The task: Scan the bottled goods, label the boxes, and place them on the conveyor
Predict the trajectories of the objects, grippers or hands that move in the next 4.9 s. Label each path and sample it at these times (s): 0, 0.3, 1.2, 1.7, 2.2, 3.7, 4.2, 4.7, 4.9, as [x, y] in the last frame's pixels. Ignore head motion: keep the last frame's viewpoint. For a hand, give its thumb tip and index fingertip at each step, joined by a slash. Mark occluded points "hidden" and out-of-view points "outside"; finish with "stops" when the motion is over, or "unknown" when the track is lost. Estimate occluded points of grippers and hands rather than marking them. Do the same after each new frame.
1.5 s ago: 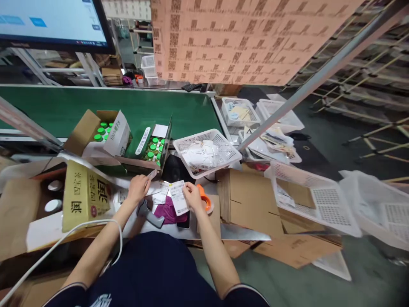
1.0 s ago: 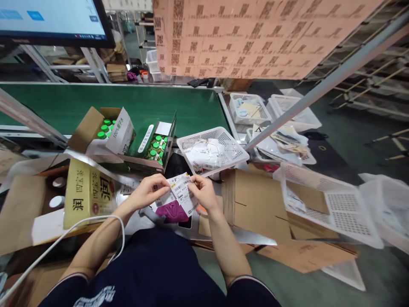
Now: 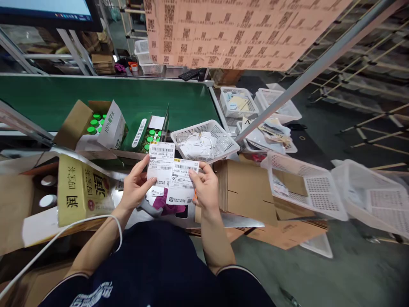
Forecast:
open dark green carton of bottles: [150, 138] [150, 138] [150, 138] [150, 138] [150, 138] [150, 138] [149, 131] [152, 93] [149, 98]
white shipping label: [183, 182] [183, 182] [182, 200] [173, 197] [165, 211] [167, 102] stops
white shipping label: [160, 165] [160, 166] [155, 200] [153, 207] [150, 224] [138, 173] [136, 178] [141, 168] [138, 157]
left hand: [157, 178]/[149, 156] [156, 179]/[144, 154] [158, 187]/[156, 190] [161, 199]/[158, 202] [160, 211]/[157, 213] [136, 173]/[134, 174] [134, 177]/[130, 177] [135, 166]/[134, 168] [135, 158]/[124, 157]
right hand: [189, 169]/[191, 166] [189, 169]/[190, 166] [174, 186]/[173, 183] [167, 196]/[171, 191] [157, 218]/[155, 207] [165, 174]/[163, 175] [152, 151]/[151, 155] [151, 102]/[149, 105] [145, 121]/[142, 124]

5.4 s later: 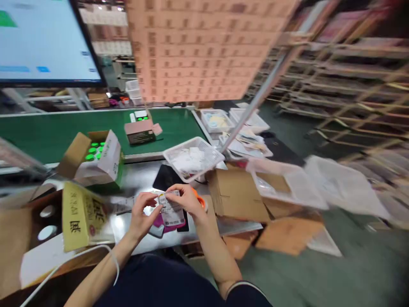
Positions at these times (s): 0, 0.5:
white shipping label: [171, 209] outside
left hand: [161, 205]/[158, 196] outside
right hand: [166, 195]/[166, 194] outside

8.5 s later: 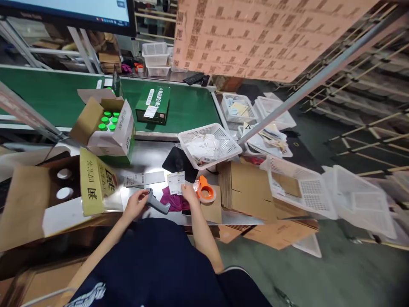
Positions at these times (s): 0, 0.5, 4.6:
white shipping label: [176, 182] [173, 174] [0, 134]
left hand: [149, 196]/[149, 193] [166, 189]/[165, 168] [33, 151]/[14, 143]
right hand: [179, 185]/[181, 190] [175, 180]/[167, 184] [69, 55]/[79, 63]

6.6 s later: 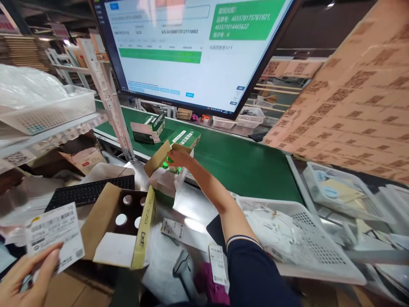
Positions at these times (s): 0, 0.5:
right hand: [168, 162]/[170, 156] [163, 173]/[162, 171]

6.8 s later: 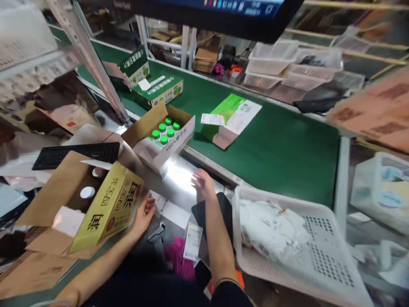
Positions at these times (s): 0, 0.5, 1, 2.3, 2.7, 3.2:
white shipping label: [193, 241] [193, 241] [159, 256] outside outside outside
white shipping label: [158, 203] [158, 203] [163, 225] [175, 260] [173, 267] [164, 235]
left hand: [155, 210]/[154, 204] [140, 239]/[140, 228] [149, 237]/[153, 232] outside/[172, 271] outside/[167, 283] [147, 284]/[155, 243]
right hand: [200, 175]/[197, 174] [169, 223]/[174, 213] [161, 256]/[159, 257] outside outside outside

